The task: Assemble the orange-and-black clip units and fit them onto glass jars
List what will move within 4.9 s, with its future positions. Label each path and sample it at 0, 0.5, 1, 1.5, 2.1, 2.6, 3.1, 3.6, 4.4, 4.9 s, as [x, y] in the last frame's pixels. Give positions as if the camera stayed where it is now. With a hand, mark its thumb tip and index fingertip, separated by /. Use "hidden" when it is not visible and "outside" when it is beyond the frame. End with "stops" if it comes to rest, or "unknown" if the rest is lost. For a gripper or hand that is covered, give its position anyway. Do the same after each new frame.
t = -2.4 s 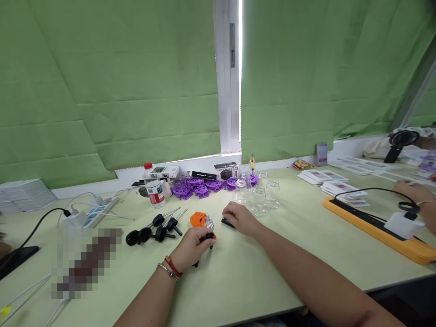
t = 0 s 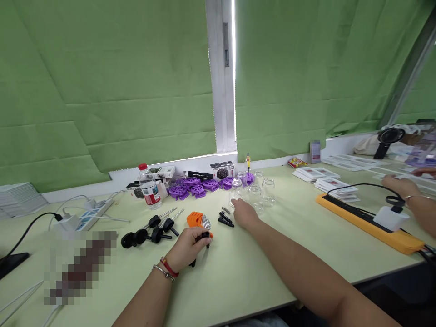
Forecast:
black L-shaped plastic lever: [206, 238] [205, 239] [205, 240] [203, 248] [201, 258] stops
black L-shaped plastic lever: [225, 217] [225, 217] [225, 217] [225, 217] [223, 216] [212, 231] [210, 237] stops
right hand: [238, 212]/[231, 207] [209, 233]/[204, 226] [212, 236]/[204, 237] [231, 217]/[229, 217] [225, 227]/[228, 227] [215, 227]/[215, 230] [228, 212]/[225, 212] [228, 212]/[226, 215] [235, 222]/[231, 221] [221, 217]/[219, 219]

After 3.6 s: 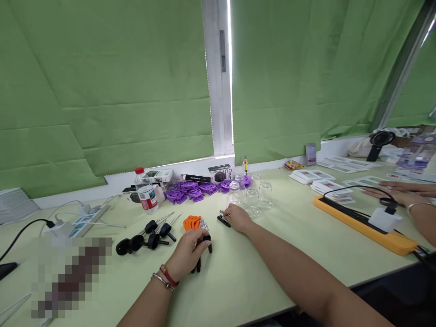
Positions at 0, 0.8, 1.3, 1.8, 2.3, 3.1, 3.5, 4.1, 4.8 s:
small metal spring: hidden hidden hidden hidden hidden [231, 210] [220, 208] [211, 232] [212, 229]
right hand: [226, 216]/[224, 219] [234, 226]/[229, 225] [219, 221]/[217, 223] [210, 238]/[207, 240] [230, 212]/[227, 212] [233, 214]/[232, 213] [223, 214]/[221, 210] [210, 236]/[209, 233] [213, 232]/[209, 228]

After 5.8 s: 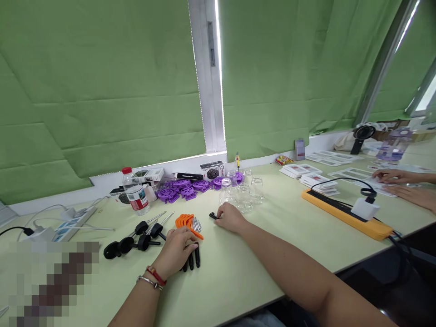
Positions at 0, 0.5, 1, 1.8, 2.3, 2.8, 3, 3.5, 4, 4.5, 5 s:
black L-shaped plastic lever: [214, 216] [210, 215] [203, 239] stops
small metal spring: hidden hidden hidden hidden hidden hidden hidden [220, 217] [210, 214] [207, 231] [203, 232]
left hand: [198, 242]/[198, 243] [196, 235]/[198, 227] [203, 237]/[205, 235] [209, 242]/[209, 238] [210, 245]/[212, 244] [210, 245]/[211, 247] [210, 245]/[211, 246] [210, 244]/[209, 248] stops
right hand: [216, 222]/[219, 218] [213, 219]/[217, 219] [213, 211]/[212, 213] [212, 215]/[211, 216] [206, 239]/[202, 236] [206, 240]/[201, 236] [206, 240]/[201, 237] [219, 209]/[214, 209] [210, 217]/[207, 214] [208, 227]/[208, 225] [203, 235]/[206, 227]

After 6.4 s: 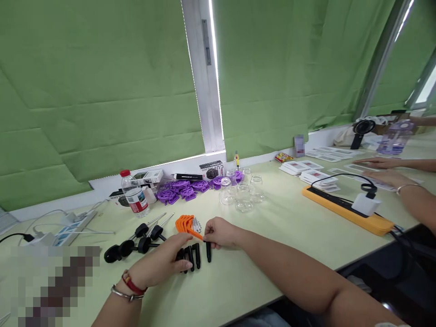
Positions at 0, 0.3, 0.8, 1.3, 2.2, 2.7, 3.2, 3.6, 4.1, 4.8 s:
orange plastic lever: [197, 234] [197, 234] [197, 234] [197, 234] [198, 231] [194, 230] [192, 216] [193, 216] [191, 219] [191, 219]
left hand: [190, 264]/[198, 239] [195, 277]/[204, 246] [197, 276]/[205, 247] [207, 265]/[211, 237] [195, 231]/[196, 231] [186, 223]/[189, 231] [201, 230]/[196, 233] [193, 229]/[197, 226] [185, 273]/[183, 242] [186, 272]/[183, 243]
right hand: [203, 241]/[207, 239] [204, 242]/[206, 241] [220, 300]/[200, 260] [226, 277]/[206, 249] [228, 283]/[208, 251] [229, 284]/[207, 251] [228, 283]/[207, 251] [226, 277]/[208, 241] [220, 245]/[219, 223] [220, 244]/[218, 223]

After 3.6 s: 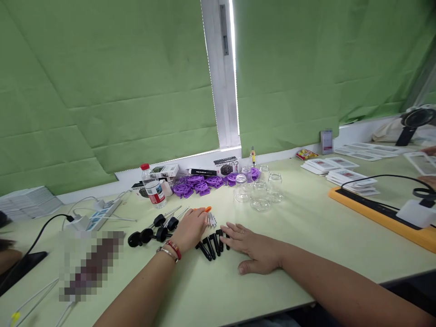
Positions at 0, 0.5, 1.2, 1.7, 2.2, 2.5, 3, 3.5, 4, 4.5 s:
black round cap with tube: [173, 223] [173, 223] [173, 223] [173, 224] [175, 218] [174, 211] [175, 202] [178, 208] [188, 216] [193, 217]
orange plastic lever: hidden hidden hidden hidden hidden hidden [203, 208] [216, 195] [225, 192] [217, 199]
left hand: [207, 223]/[211, 220] [199, 264]/[197, 234] [200, 263]/[197, 235] [176, 220]/[171, 219] [175, 217]/[173, 221] [176, 208]/[173, 213] [175, 198]/[174, 202] [179, 207]/[178, 203] [197, 219]/[196, 207] [201, 221]/[200, 209]
right hand: [240, 274]/[221, 236] [234, 241]/[233, 219] [234, 240]/[232, 219] [233, 233]/[233, 218] [201, 219]/[205, 216] [201, 217]/[206, 212] [202, 215]/[203, 214] [219, 205]/[225, 201] [228, 199]/[227, 194] [223, 205]/[222, 201]

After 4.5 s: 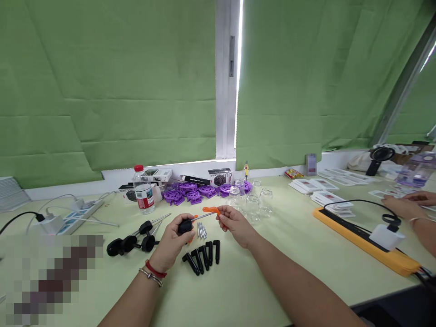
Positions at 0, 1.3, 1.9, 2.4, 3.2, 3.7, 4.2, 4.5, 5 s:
black round cap with tube: [185, 227] [196, 236] [183, 225] [176, 225] [174, 224] [174, 223] [175, 224] [175, 224] [201, 232]
orange plastic lever: [211, 210] [199, 233] [192, 218] [186, 216] [183, 215] [183, 215] [184, 216] [186, 215] [200, 226]
left hand: [194, 231]/[193, 219] [190, 223]/[204, 221] [179, 215]/[187, 215] [173, 214]/[178, 218] [171, 213]/[177, 217] [171, 213]/[175, 218] [171, 213]/[176, 217] [170, 213]/[177, 212] [195, 219]/[205, 217]
right hand: [218, 216]/[216, 212] [212, 237]/[208, 232] [213, 232]/[211, 232] [201, 234]/[198, 233] [197, 236]/[199, 239] [204, 230]/[205, 235] [197, 235]/[198, 238] [199, 232]/[198, 235] [210, 215]/[212, 208]

